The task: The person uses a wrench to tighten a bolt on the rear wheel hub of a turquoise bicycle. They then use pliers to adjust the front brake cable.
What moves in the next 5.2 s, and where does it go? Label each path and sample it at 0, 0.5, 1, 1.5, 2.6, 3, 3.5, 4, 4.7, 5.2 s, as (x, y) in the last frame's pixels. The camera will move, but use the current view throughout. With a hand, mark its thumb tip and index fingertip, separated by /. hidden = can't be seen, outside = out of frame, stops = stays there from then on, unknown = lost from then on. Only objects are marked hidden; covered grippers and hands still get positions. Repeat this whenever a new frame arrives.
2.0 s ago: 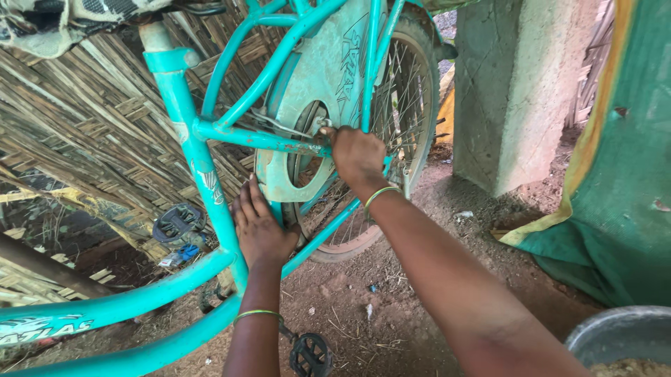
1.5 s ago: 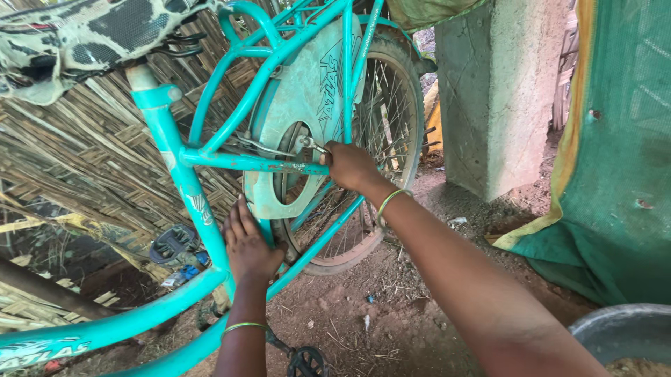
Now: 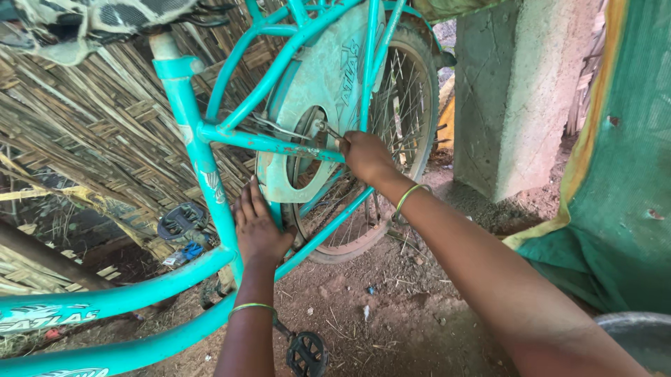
small metal wrench: (340, 137) (338, 134) (334, 133) (333, 138) (357, 128) (344, 128) (339, 130) (340, 133) (337, 134) (334, 133)
right hand: (339, 142)/(346, 150) (338, 140)/(351, 142) (347, 148)/(346, 142) (335, 141)/(343, 148) (350, 124)/(352, 131) (347, 133)/(345, 127) (350, 132)/(346, 132) (350, 136)/(344, 131) (342, 140)/(345, 136) (338, 138)/(344, 135)

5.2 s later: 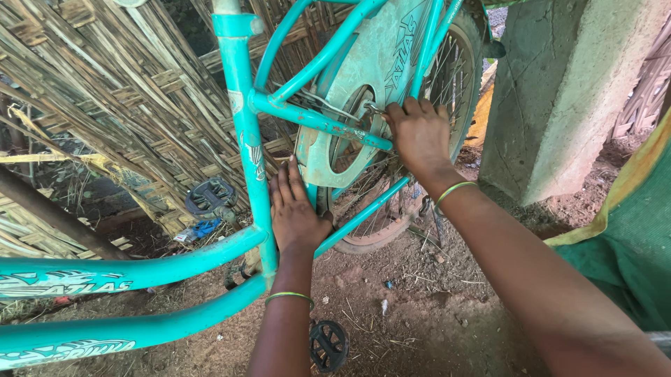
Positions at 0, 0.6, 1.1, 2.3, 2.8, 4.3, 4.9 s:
small metal wrench: (384, 112) (386, 113) (385, 114) (382, 136) (379, 125) (377, 114) (374, 115)
right hand: (388, 118)/(394, 116) (390, 118)/(396, 116) (386, 119)/(398, 124) (376, 125)/(369, 140) (376, 125)/(374, 134) (383, 120)/(390, 122) (375, 116)/(388, 131)

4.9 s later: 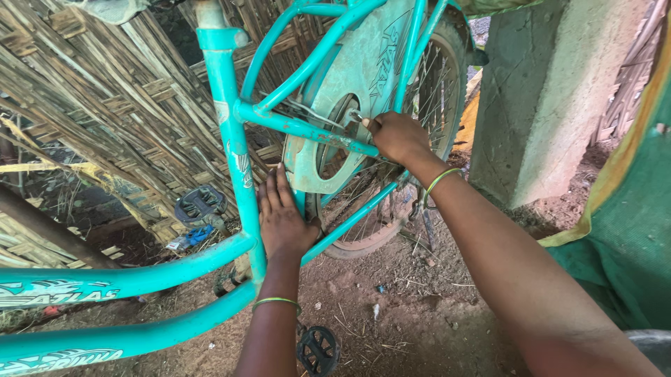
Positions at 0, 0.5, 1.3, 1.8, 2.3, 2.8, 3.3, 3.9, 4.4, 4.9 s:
small metal wrench: (364, 120) (421, 92) (395, 155) (394, 158) (403, 148) (401, 145) (392, 157) (353, 192) (386, 174) (397, 162)
right hand: (365, 122)/(377, 136) (420, 93)/(421, 122) (398, 166)/(399, 160) (396, 157)/(403, 150) (407, 151)/(399, 146) (415, 145)/(398, 140) (411, 163)/(394, 150) (353, 196)/(349, 203) (386, 182)/(387, 184) (390, 160)/(388, 165)

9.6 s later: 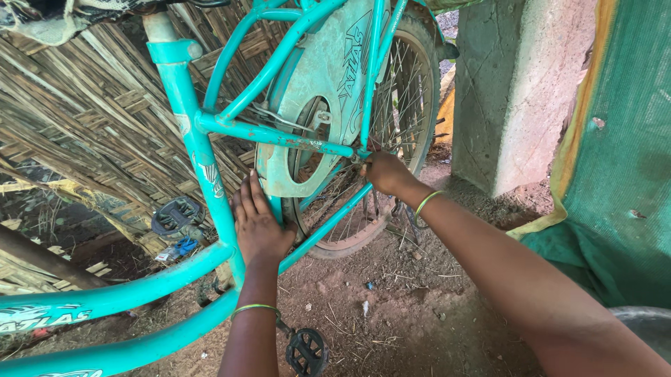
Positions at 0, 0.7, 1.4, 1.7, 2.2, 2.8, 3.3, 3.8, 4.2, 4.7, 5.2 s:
small metal wrench: (366, 161) (371, 161) (373, 155) (371, 154) (368, 151) (373, 145) (371, 141) (366, 143) (369, 142) (372, 140) (398, 95)
right hand: (364, 166)/(362, 170) (372, 167)/(375, 169) (375, 159)/(375, 162) (370, 153)/(370, 151) (375, 155)/(368, 148) (376, 148)/(378, 135) (386, 139)/(377, 139) (377, 141)/(372, 141) (375, 153)/(373, 151) (379, 142)/(369, 137) (412, 57)/(394, 76)

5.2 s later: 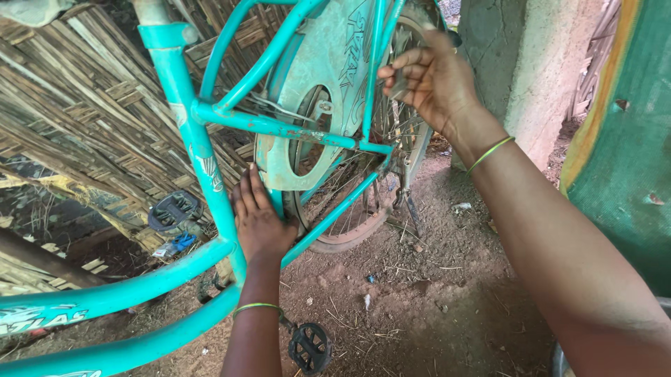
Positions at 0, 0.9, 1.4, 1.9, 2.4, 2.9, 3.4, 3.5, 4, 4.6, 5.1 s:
small metal wrench: (403, 82) (375, 141) (368, 137) (363, 167) (381, 156) (370, 140) (374, 143) (376, 147) (376, 147) (366, 141) (369, 139)
right hand: (418, 41)/(398, 62) (388, 142)/(374, 139) (380, 136)/(377, 131) (374, 178)/(372, 180) (389, 156)/(381, 155) (383, 139)/(373, 140) (382, 145)/(378, 142) (380, 148)/(376, 147) (387, 153)/(383, 152) (380, 136)/(370, 136) (385, 140)/(371, 138)

